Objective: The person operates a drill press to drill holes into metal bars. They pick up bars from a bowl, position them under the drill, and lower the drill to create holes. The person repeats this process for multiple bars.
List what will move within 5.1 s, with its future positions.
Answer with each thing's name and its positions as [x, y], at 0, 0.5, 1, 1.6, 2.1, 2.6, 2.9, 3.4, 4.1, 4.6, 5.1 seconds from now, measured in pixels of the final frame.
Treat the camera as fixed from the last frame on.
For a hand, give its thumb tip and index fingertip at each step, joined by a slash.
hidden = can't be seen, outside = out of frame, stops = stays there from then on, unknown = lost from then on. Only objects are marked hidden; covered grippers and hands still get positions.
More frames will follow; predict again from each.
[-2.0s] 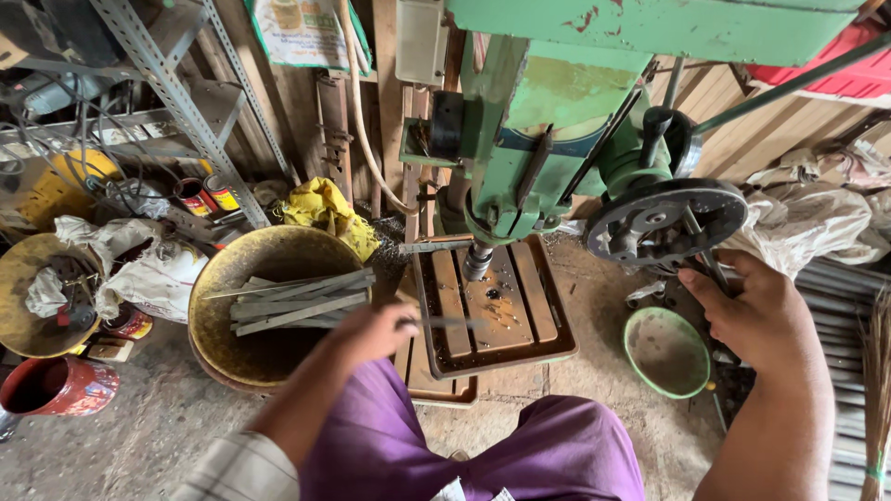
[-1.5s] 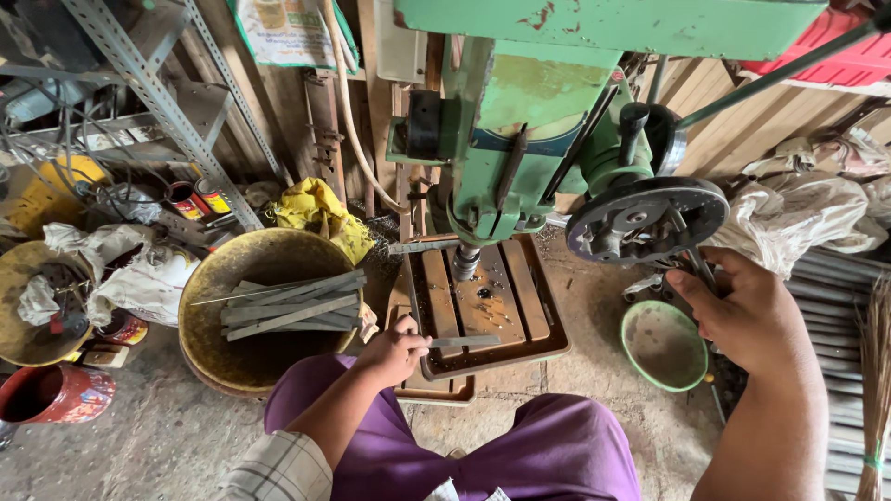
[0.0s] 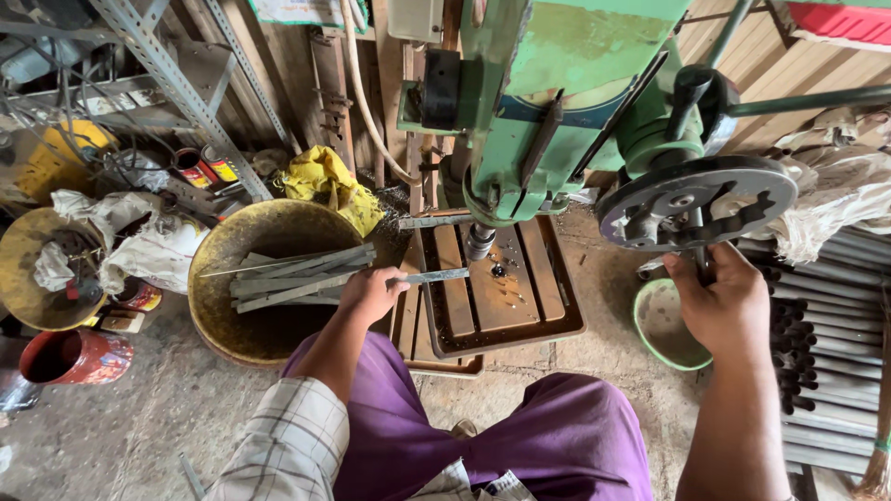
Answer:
drill press spoked feed handle: [713, 109] [709, 113] [711, 116] [710, 124] [710, 123] [707, 124] [705, 124] [706, 130] [710, 111] [720, 115] [711, 123]
left hand: [408, 283]/[403, 274] [409, 284]/[404, 278] [409, 286]/[404, 278] [410, 286]/[407, 278] [418, 286]/[415, 277] [420, 286]/[416, 276] [422, 286]/[417, 276] [419, 287]/[416, 277] [415, 285]/[412, 275] [269, 381]/[266, 380] [291, 309]/[299, 300]
right hand: [670, 256]/[680, 245] [666, 254]/[672, 244] [664, 253]/[667, 250] [660, 245]/[661, 244] [661, 244]/[663, 236] [657, 237]/[663, 235] [657, 239]/[663, 230] [658, 244]/[659, 236] [660, 260]/[673, 258] [668, 260]/[679, 271] [649, 270]/[665, 296]

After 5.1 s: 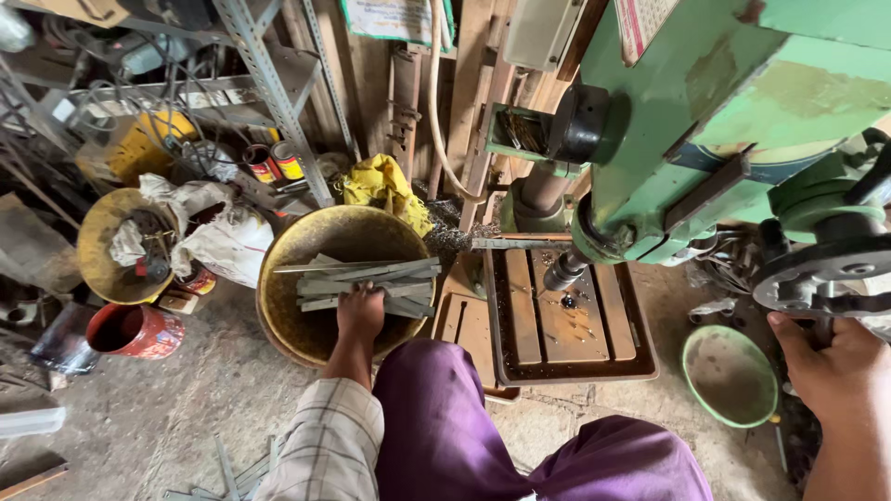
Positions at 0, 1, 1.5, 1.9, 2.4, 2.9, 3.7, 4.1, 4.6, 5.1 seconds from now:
flat grey metal bar: hidden [457, 278] [470, 336] [458, 277] [519, 295] stops
drill press spoked feed handle: [874, 174] outside [890, 174] outside outside [885, 168] [871, 170] [866, 173] [873, 174] [865, 175]
left hand: [374, 302]/[380, 294] [431, 276]/[434, 281] [444, 325]/[442, 328] [447, 277]/[425, 274] [514, 289]/[480, 288] [516, 285]/[484, 287] [514, 284]/[481, 288] [511, 288]/[493, 285] [509, 298]/[496, 288] [511, 299]/[497, 286]
right hand: [774, 318]/[790, 347] [788, 320]/[805, 335] [789, 317]/[807, 329] [785, 311]/[803, 323] [795, 311]/[807, 314] [785, 309]/[807, 324] [792, 290]/[793, 299] [790, 290]/[790, 301] [790, 287]/[793, 287] [786, 283]/[788, 292]

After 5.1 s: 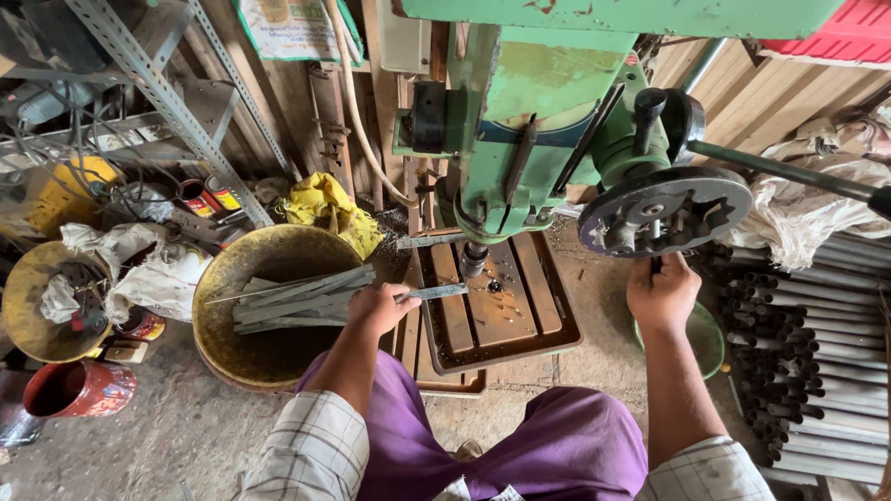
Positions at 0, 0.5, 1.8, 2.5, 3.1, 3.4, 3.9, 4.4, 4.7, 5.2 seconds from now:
flat grey metal bar: [429, 292] [430, 294] [408, 314] [428, 333] [416, 270] [428, 292] stops
drill press spoked feed handle: [684, 136] [688, 144] [684, 118] [680, 122] [690, 126] [690, 124] [690, 127] [690, 130] [689, 132] [693, 137]
left hand: [421, 302]/[409, 292] [421, 303]/[407, 292] [383, 281]/[416, 304] [414, 336]/[401, 341] [406, 275]/[385, 287] [416, 296]/[392, 297] [417, 297]/[393, 299] [416, 297]/[390, 299] [417, 297]/[392, 294] [420, 296]/[395, 289]
right hand: [643, 245]/[647, 253] [632, 249]/[637, 239] [653, 266]/[667, 264] [647, 266]/[660, 265] [647, 269]/[662, 267] [648, 266]/[661, 268] [643, 266]/[655, 269] [641, 264]/[654, 270] [640, 264]/[652, 270] [651, 251]/[656, 271]

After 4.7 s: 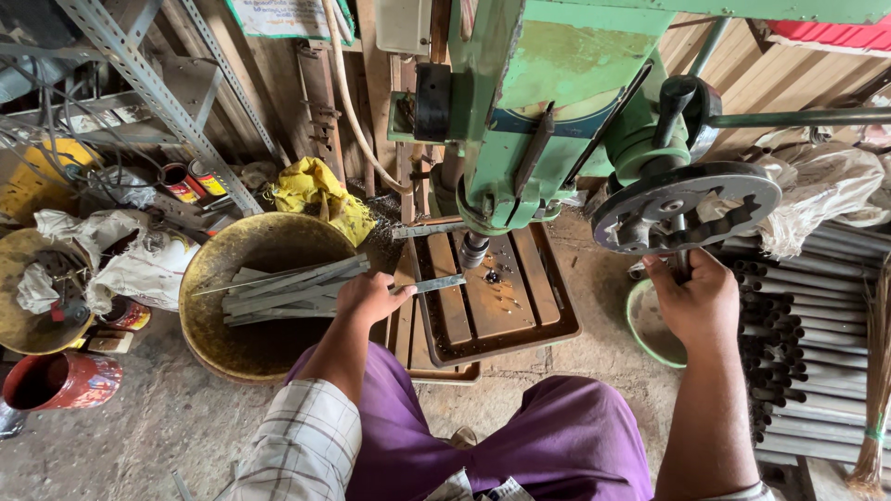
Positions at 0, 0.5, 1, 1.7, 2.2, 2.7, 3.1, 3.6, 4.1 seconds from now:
flat grey metal bar: [429, 285] [431, 286] [432, 286] [433, 285] [434, 286] [434, 283] [392, 301] hidden hidden
drill press spoked feed handle: [703, 121] [706, 127] [694, 126] [691, 126] [687, 127] [703, 117] [686, 115] [697, 228] [716, 328]
left hand: [416, 290]/[390, 287] [419, 290]/[393, 282] [417, 296]/[413, 287] [420, 293]/[413, 289] [419, 292]/[414, 288] [421, 290]/[419, 281] [377, 313]/[375, 311] [269, 353]/[261, 353] [297, 315]/[300, 318]
right hand: [648, 259]/[660, 265] [659, 245]/[663, 266] [653, 244]/[657, 251] [648, 239]/[654, 242] [644, 240]/[646, 236] [664, 252]/[673, 253] [693, 259]/[685, 261] [674, 266]/[664, 282] [684, 261]/[697, 312]

